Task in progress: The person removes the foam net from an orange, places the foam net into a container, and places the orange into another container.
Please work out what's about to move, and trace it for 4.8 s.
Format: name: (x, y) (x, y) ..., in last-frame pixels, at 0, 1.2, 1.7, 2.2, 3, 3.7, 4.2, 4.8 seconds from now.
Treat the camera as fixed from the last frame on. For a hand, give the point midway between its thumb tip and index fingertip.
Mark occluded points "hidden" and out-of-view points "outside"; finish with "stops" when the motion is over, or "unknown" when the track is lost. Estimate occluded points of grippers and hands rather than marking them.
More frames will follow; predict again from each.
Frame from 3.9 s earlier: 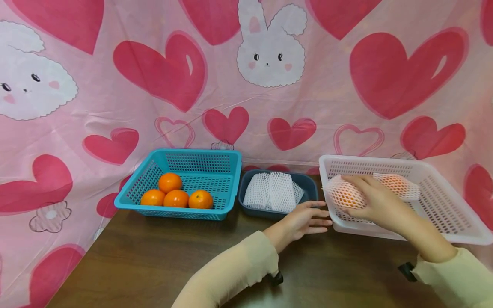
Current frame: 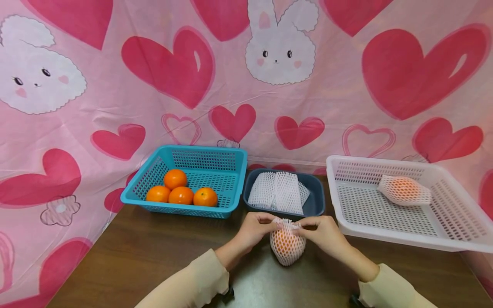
orange: (287, 243) (284, 245) (274, 240) (271, 241) (264, 236) (264, 237) (271, 237) (273, 239)
white foam net: (287, 240) (284, 240) (275, 235) (272, 237) (266, 229) (267, 223) (276, 217) (284, 204)
left hand: (283, 225) (283, 227) (282, 221) (278, 231) (269, 217) (265, 217) (276, 230) (274, 236)
right hand: (294, 231) (289, 230) (284, 236) (281, 234) (274, 226) (276, 219) (284, 207) (294, 198)

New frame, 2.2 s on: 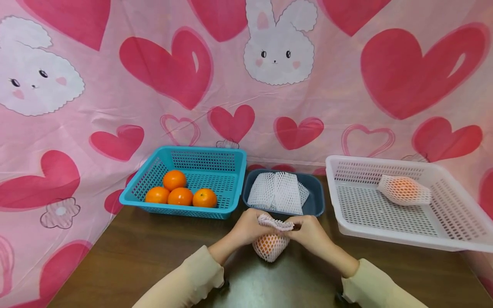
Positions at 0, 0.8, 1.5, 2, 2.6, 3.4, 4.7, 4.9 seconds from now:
white foam net: (272, 238) (266, 229) (266, 224) (275, 217) (283, 204) (304, 190) (294, 194) (294, 194)
left hand: (277, 232) (269, 218) (265, 217) (275, 231) (274, 236) (275, 237) stops
right hand: (280, 234) (274, 227) (276, 220) (284, 207) (294, 198) (323, 182) (290, 200) (290, 200)

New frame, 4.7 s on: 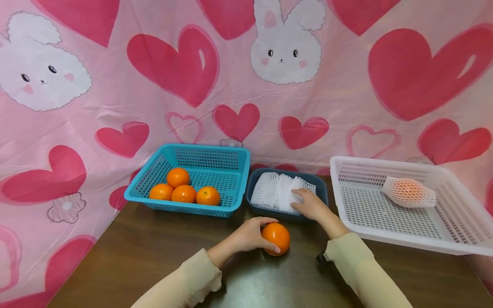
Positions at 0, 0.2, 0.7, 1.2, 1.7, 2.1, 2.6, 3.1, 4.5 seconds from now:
orange: (275, 239) (275, 239) (277, 235) (271, 223) (246, 206) (222, 186) (206, 174) (200, 172) (202, 180)
left hand: (279, 237) (280, 238) (281, 232) (272, 216) (246, 198) (220, 178) (201, 167) (197, 165) (201, 175)
right hand: (292, 200) (293, 200) (294, 196) (285, 188) (263, 196) (249, 202) (243, 198) stops

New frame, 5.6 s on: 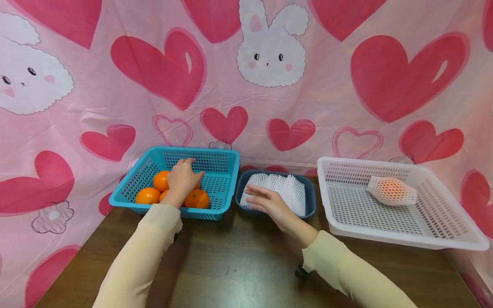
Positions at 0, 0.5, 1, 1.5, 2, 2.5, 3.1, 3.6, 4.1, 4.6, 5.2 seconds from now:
orange: (391, 190) (391, 190) (391, 190) (391, 190) (391, 190) (391, 192) (393, 194) (388, 196) (387, 196) (387, 193) (379, 195)
white foam net: (392, 192) (392, 192) (392, 192) (392, 192) (392, 192) (386, 193) (389, 195) (385, 196) (384, 196) (385, 194) (378, 196)
left hand: (197, 166) (224, 167) (260, 174) (299, 188) (321, 197) (327, 203) stops
right hand: (249, 192) (275, 185) (315, 179) (359, 172) (391, 176) (399, 185) (401, 192) (395, 196) (392, 197) (391, 195) (380, 195)

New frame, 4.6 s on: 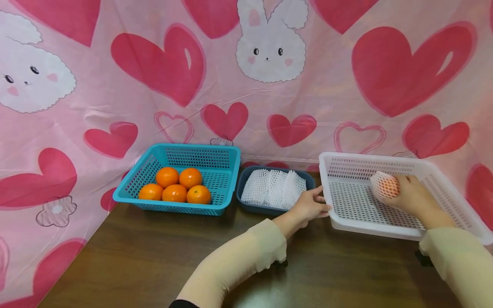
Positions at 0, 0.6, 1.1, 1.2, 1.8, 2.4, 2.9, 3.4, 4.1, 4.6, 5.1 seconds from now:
orange: (388, 187) (380, 189) (371, 187) (368, 188) (350, 189) (324, 203) (307, 222) (293, 237) (284, 245) stops
white foam net: (384, 187) (376, 189) (367, 188) (364, 189) (346, 192) (319, 205) (305, 223) (292, 239) (283, 247) stops
left hand: (330, 198) (329, 200) (327, 202) (325, 203) (310, 208) (292, 219) (282, 227) (273, 231) (270, 232) (270, 229) (276, 234)
right hand: (394, 190) (383, 190) (371, 189) (369, 189) (349, 189) (323, 200) (304, 220) (291, 236) (282, 244) (285, 244) (287, 235)

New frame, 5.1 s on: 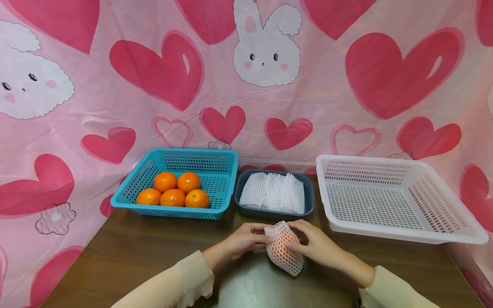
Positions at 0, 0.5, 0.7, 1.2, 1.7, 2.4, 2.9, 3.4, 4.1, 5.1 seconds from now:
orange: (284, 248) (284, 251) (285, 252) (281, 249) (281, 252) (280, 254) (274, 250) (275, 252) (272, 249) (268, 250)
white foam net: (284, 248) (284, 250) (285, 251) (281, 248) (281, 249) (280, 251) (275, 246) (275, 248) (272, 246) (269, 243)

